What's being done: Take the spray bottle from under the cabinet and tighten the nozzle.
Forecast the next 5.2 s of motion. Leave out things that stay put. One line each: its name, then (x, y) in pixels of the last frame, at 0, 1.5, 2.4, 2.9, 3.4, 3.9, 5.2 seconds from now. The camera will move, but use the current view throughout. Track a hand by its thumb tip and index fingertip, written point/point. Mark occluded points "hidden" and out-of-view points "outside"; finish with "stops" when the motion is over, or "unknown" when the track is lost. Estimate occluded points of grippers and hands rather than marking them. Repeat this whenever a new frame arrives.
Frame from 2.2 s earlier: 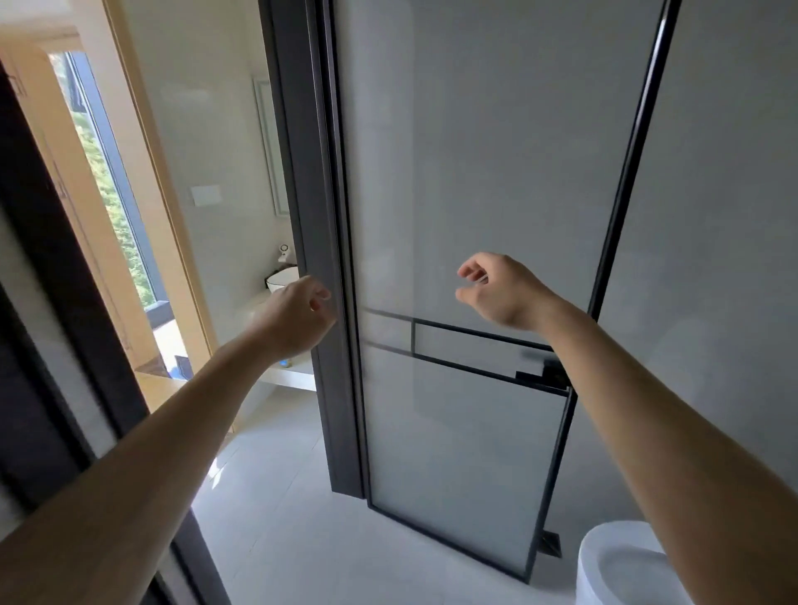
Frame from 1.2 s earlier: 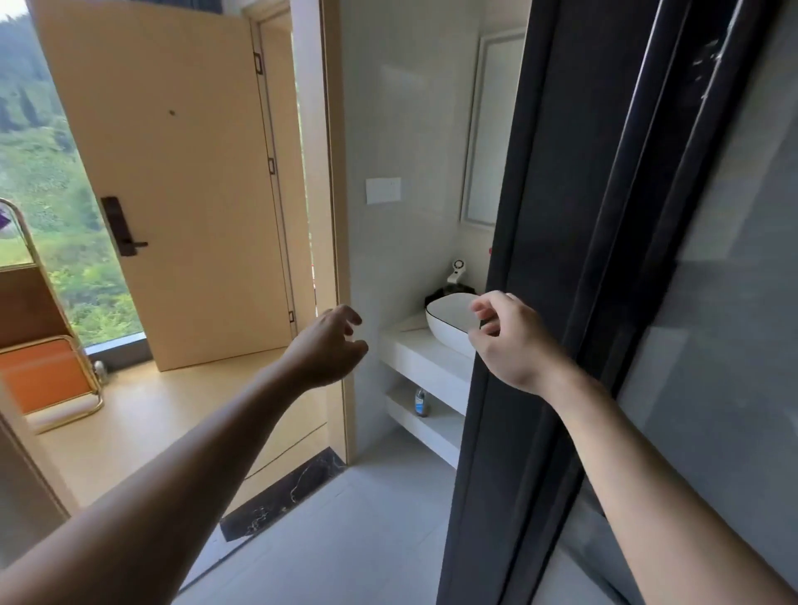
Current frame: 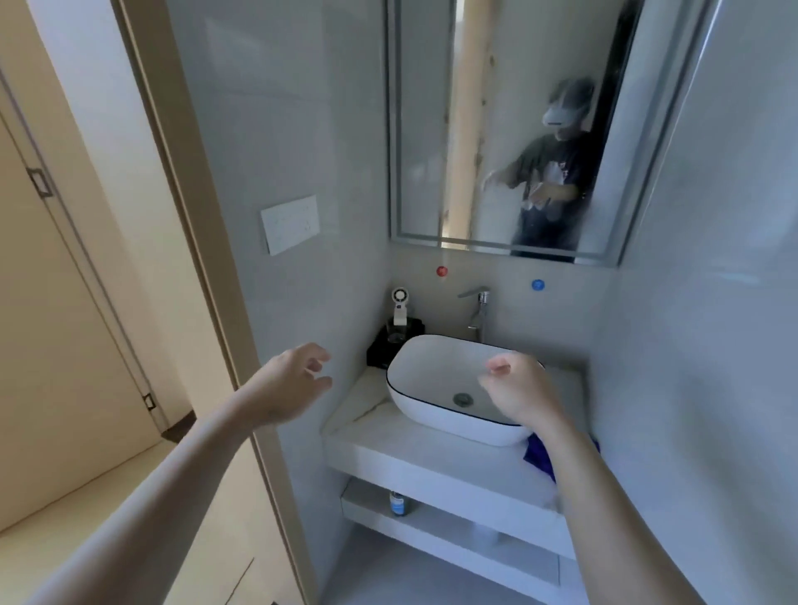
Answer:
left hand: (328, 379)/(329, 360) (450, 255)/(460, 249) (449, 219)/(456, 214) (447, 374)/(456, 375) (423, 473)/(435, 475) (425, 523)/(435, 523) (485, 540)/(480, 516)
right hand: (490, 376)/(487, 369) (528, 271)/(522, 256) (522, 234)/(514, 230) (522, 416)/(517, 423) (506, 504)/(511, 515) (512, 541)/(505, 547) unknown

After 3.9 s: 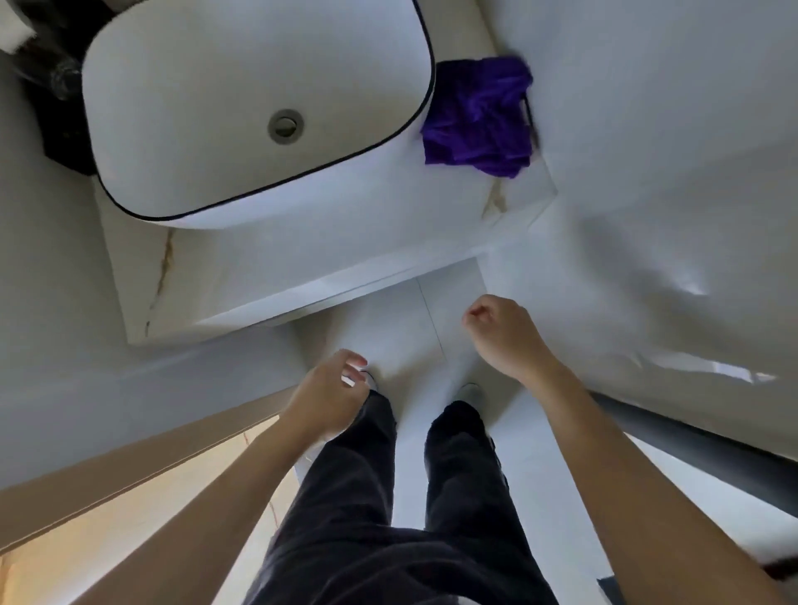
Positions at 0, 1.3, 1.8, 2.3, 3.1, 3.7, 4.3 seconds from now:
white spray bottle with green trigger: hidden hidden (420, 249) (466, 347) (490, 187) outside outside
left hand: (360, 382)/(370, 366) (416, 263)/(399, 247) (429, 279)/(410, 252) (444, 386)/(433, 341) outside unknown

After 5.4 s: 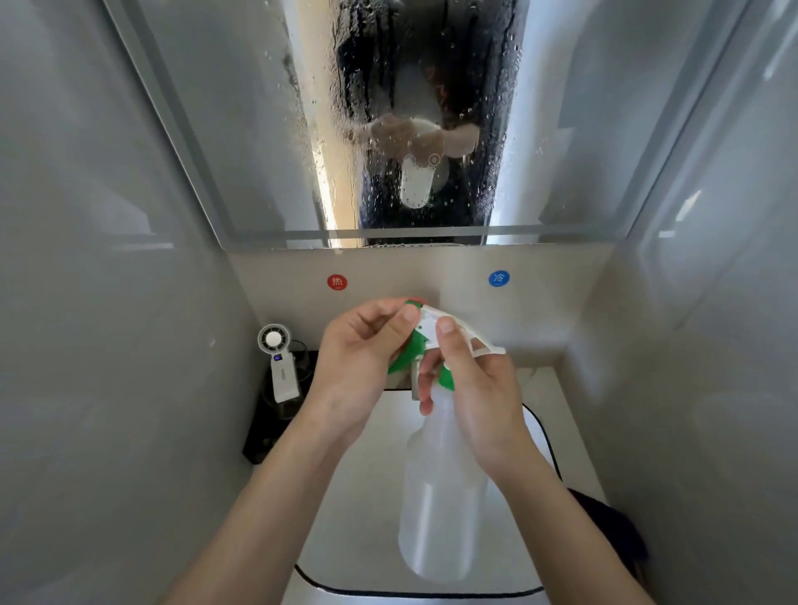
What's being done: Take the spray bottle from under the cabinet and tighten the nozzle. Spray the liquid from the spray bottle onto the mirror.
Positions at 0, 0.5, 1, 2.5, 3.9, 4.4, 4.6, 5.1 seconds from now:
white spray bottle with green trigger: (443, 459) (434, 450) (411, 477) (518, 384) (447, 290) (412, 282) (396, 299) (358, 397)
left hand: (413, 309)/(423, 311) (416, 309)/(436, 295) (400, 315)/(418, 326) (532, 477)/(502, 374) (292, 229)/(313, 226) (237, 202)/(263, 198) (198, 182)/(228, 180) (132, 248)/(170, 226)
right hand: (440, 318)/(411, 337) (454, 308)/(422, 347) (436, 325)/(394, 334) (550, 218)/(537, 229) (426, 158)/(419, 171) (381, 141)/(380, 157) (340, 172)/(346, 182) (293, 286)/(291, 292)

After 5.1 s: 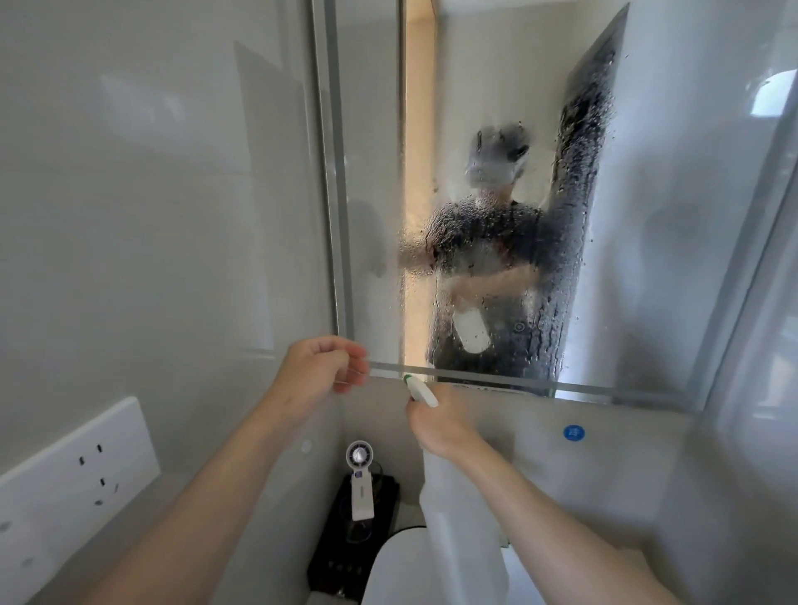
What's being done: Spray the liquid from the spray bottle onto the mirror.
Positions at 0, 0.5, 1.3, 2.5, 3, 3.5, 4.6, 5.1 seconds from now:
white spray bottle with green trigger: (459, 511) (456, 363) (454, 223) (742, 197) outside outside (674, 509) (642, 327)
left hand: (340, 370)/(364, 360) (321, 358)/(343, 351) (334, 227)/(355, 219) (516, 130)/(543, 126) (646, 101)/(674, 103) (632, 238)/(651, 246) (511, 387)/(534, 388) (471, 275)/(493, 270)
right hand: (418, 409)/(419, 413) (427, 275)/(419, 286) (424, 94)/(410, 106) (765, 22)/(740, 42) outside outside (632, 397)/(631, 408) (626, 217)/(615, 239)

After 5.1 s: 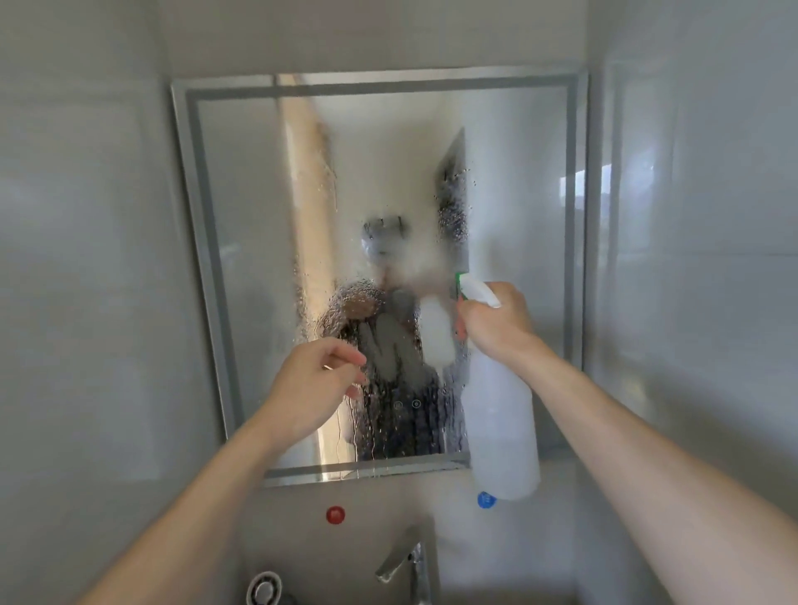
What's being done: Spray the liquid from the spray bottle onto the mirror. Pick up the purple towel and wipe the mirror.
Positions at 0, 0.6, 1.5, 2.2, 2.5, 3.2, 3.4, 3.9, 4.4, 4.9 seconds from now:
white spray bottle with green trigger: (499, 399) outside outside outside outside stops
left hand: (346, 374)/(365, 367) (382, 516)/(401, 510) outside outside outside outside outside outside outside (485, 569)/(483, 572)
right hand: (469, 306)/(466, 323) (527, 516)/(517, 518) (615, 601)/(636, 602) outside outside outside outside outside outside outside

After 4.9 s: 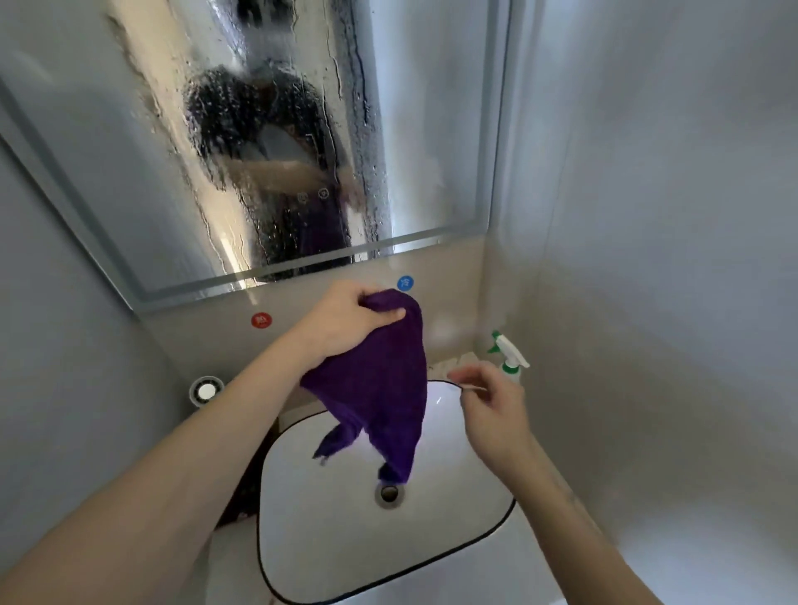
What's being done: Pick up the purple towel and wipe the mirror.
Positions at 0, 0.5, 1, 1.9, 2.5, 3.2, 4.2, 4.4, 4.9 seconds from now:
purple towel: (377, 380) (434, 276) (499, 41) outside outside outside outside outside outside
left hand: (405, 310)/(403, 314) (446, 190)/(441, 202) outside outside outside outside outside outside outside
right hand: (469, 397)/(449, 379) (420, 287)/(411, 237) (454, 13)/outside outside outside outside outside outside outside

